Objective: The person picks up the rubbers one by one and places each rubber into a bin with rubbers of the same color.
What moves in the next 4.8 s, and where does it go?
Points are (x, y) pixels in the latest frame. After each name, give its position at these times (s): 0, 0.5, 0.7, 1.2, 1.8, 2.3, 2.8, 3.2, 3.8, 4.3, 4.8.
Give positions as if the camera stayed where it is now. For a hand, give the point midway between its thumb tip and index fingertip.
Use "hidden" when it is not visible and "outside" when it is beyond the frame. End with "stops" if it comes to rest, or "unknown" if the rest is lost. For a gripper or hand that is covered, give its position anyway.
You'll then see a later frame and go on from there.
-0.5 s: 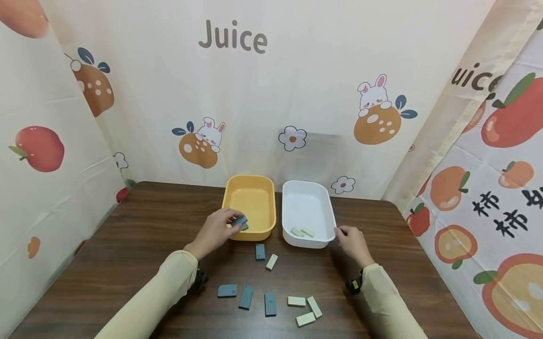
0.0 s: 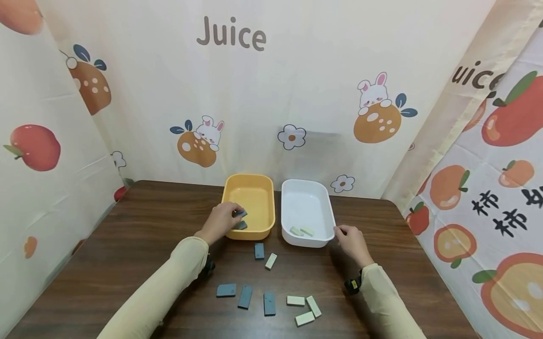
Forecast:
left hand: (243, 217) (243, 217) (240, 219) (240, 219) (241, 212) (234, 213) (226, 213) (222, 215) stops
right hand: (336, 231) (336, 232) (336, 232) (336, 232) (336, 231) (336, 231) (336, 232) (335, 231) (341, 230) (325, 235) (300, 269)

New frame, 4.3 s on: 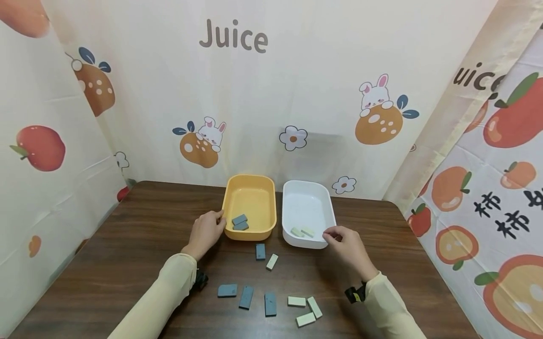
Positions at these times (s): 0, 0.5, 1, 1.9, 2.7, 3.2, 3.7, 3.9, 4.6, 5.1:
pale green rubber: (297, 301) (297, 301) (297, 301) (294, 296) (299, 271) (302, 250) (306, 232) (309, 229) stops
right hand: (326, 236) (301, 270) (291, 302) (291, 300) (298, 274) (300, 252) (305, 235) (309, 229) (313, 225) (313, 227)

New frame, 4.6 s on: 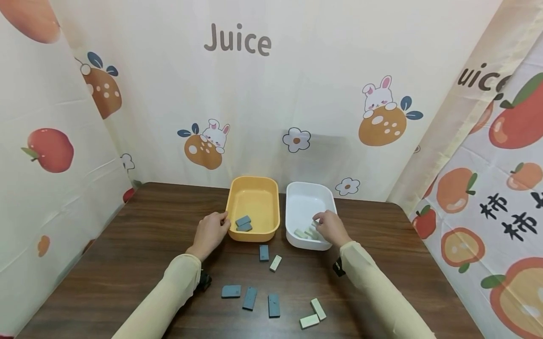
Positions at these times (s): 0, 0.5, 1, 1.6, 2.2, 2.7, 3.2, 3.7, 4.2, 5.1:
left hand: (227, 217) (227, 217) (227, 217) (227, 217) (227, 217) (227, 217) (227, 217) (227, 217) (231, 220) (243, 254)
right hand: (317, 226) (317, 228) (317, 232) (314, 225) (326, 222) (338, 225) (342, 232) stops

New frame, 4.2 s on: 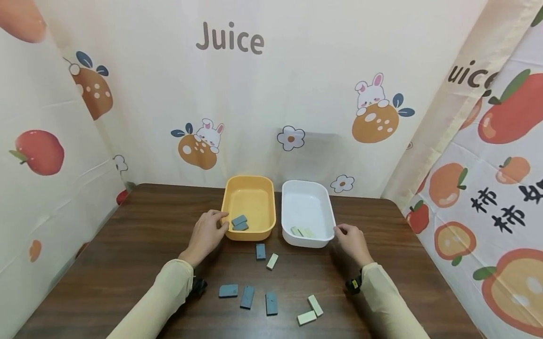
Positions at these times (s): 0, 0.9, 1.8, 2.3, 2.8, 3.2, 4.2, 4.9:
blue rubber: (228, 291) (228, 291) (228, 291) (230, 289) (231, 283) (233, 269) (241, 226) (247, 221)
left hand: (227, 220) (239, 253) (237, 290) (233, 295) (234, 288) (237, 272) (244, 227) (250, 223)

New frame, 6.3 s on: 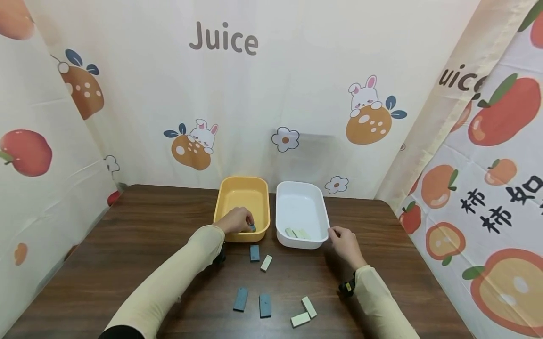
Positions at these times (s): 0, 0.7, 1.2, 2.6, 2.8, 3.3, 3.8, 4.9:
left hand: (252, 230) (248, 217) (231, 216) (215, 219) stops
right hand: (330, 232) (330, 232) (330, 231) (331, 231) (334, 229) (331, 225) (310, 233) (275, 265)

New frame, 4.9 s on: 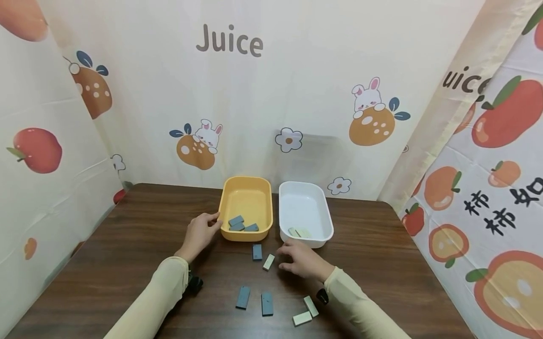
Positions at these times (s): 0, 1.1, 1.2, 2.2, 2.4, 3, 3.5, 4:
pale green rubber: (268, 262) (269, 265) (270, 266) (275, 271) (274, 272) (285, 250) (296, 232) (306, 223)
right hand: (278, 264) (272, 273) (272, 274) (272, 277) (274, 276) (283, 254) (294, 237) (303, 225)

